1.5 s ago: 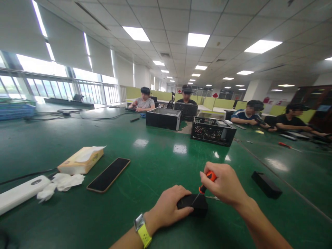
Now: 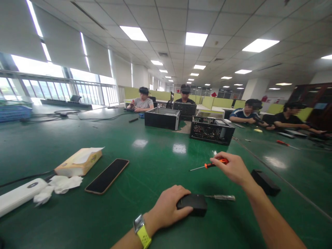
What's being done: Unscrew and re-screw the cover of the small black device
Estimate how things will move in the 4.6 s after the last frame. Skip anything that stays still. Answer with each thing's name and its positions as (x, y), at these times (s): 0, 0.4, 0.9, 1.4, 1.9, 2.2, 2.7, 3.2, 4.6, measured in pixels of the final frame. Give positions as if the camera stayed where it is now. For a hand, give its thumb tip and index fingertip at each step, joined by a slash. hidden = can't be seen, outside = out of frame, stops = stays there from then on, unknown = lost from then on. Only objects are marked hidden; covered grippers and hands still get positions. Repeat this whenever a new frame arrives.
orange and black screwdriver: (210, 165) (206, 180) (206, 189) stops
clear-handled tester screwdriver: (219, 197) (219, 197) (216, 200) (222, 212) (222, 206) (212, 205) (215, 204) (217, 204) (210, 199)
right hand: (210, 161)/(212, 165) (212, 182)/(211, 177) (219, 201)/(221, 204) (224, 214)/(226, 218) (222, 206)/(225, 211) (213, 204)/(215, 208) (214, 190)/(213, 200) (218, 182)/(215, 192) (210, 189)/(221, 204)

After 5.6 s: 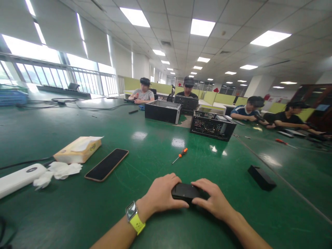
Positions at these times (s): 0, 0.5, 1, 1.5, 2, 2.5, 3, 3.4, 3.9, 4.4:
orange and black screwdriver: (181, 156) (181, 156) (181, 156) (181, 156) (181, 156) (181, 156) (172, 148) (173, 144) (211, 177) (213, 177)
small black box device: (187, 193) (185, 191) (207, 172) (240, 168) stops
small black box device: (261, 178) (261, 178) (261, 178) (261, 178) (266, 176) (187, 190) (182, 188) stops
left hand: (188, 207)/(181, 188) (184, 202)/(180, 187) (182, 187)/(178, 168) (179, 182)/(177, 172) (176, 179)/(175, 172) (164, 165)/(164, 161) (174, 151)/(172, 150) (174, 150)/(173, 151) (185, 200)/(184, 171) (180, 193)/(182, 182)
right hand: (192, 202)/(190, 186) (190, 202)/(189, 186) (211, 176)/(213, 172) (251, 167)/(261, 169) (265, 171)/(273, 178) (190, 194)/(190, 184) (206, 201)/(203, 193) (205, 184)/(204, 184) (216, 174)/(213, 176) (219, 174)/(216, 176)

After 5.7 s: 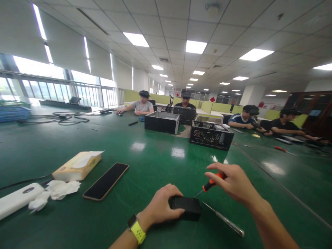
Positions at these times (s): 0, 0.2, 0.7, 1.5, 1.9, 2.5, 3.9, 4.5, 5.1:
orange and black screwdriver: (209, 185) (203, 183) (204, 184) (204, 184) (208, 188) (200, 192) (194, 193) (197, 192) (198, 194)
right hand: (207, 174)/(206, 171) (209, 174)/(204, 167) (211, 176)/(206, 170) (209, 175)/(206, 171) (210, 169)/(215, 181) (202, 173)/(208, 185) (195, 182)/(192, 176) (202, 184)/(196, 176) (204, 184)/(198, 178)

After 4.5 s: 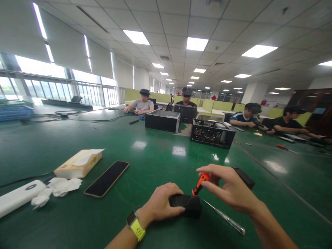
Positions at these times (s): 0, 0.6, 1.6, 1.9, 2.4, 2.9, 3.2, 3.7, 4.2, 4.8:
right hand: (202, 182)/(196, 174) (204, 182)/(198, 176) (206, 187)/(200, 182) (207, 187)/(201, 183) (206, 185)/(201, 181) (207, 186)/(201, 180) (206, 188)/(202, 182) (208, 187)/(206, 183) (205, 190)/(200, 183) (206, 189)/(201, 182)

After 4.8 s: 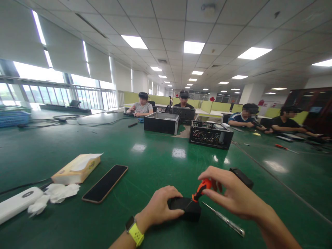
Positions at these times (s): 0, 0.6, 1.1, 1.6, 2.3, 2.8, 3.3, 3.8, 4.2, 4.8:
orange and black screwdriver: (197, 196) (198, 197) (198, 196) (198, 196) (199, 194) (198, 195) (207, 183) (208, 189) stops
clear-handled tester screwdriver: (224, 219) (224, 219) (224, 219) (224, 219) (224, 219) (224, 219) (224, 219) (224, 219) (220, 214) (217, 216)
right hand: (204, 190)/(198, 183) (203, 189)/(199, 182) (204, 189)/(201, 181) (203, 189)/(202, 182) (203, 186)/(202, 181) (203, 188)/(200, 181) (210, 172)/(212, 174) (217, 197)/(217, 195) (229, 225)/(228, 226) (220, 221)/(221, 228)

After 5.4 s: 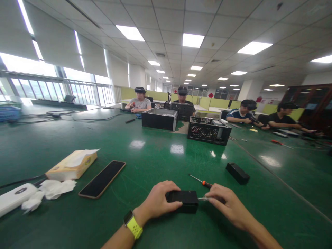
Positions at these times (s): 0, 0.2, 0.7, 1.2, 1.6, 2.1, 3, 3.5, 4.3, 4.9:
orange and black screwdriver: (205, 183) (205, 183) (205, 183) (205, 183) (205, 183) (205, 183) (205, 183) (206, 180) (214, 184) (215, 188)
clear-handled tester screwdriver: (206, 199) (201, 201) (207, 203) (209, 205) (211, 206) stops
small black box device: (238, 173) (238, 173) (238, 173) (238, 173) (238, 173) (238, 173) (185, 203) stops
small black box device: (183, 201) (180, 199) (181, 199) (189, 206) (264, 174) (263, 177) (260, 183) stops
left hand: (180, 204)/(180, 194) (179, 202)/(179, 192) (178, 203)/(178, 192) (186, 218)/(186, 195) (178, 190)/(179, 181) (176, 188)/(178, 182) (184, 211)/(183, 196) stops
right hand: (207, 199)/(204, 201) (203, 201)/(201, 204) (208, 202)/(209, 202) (195, 216)/(191, 198) (261, 174)/(272, 177) unknown

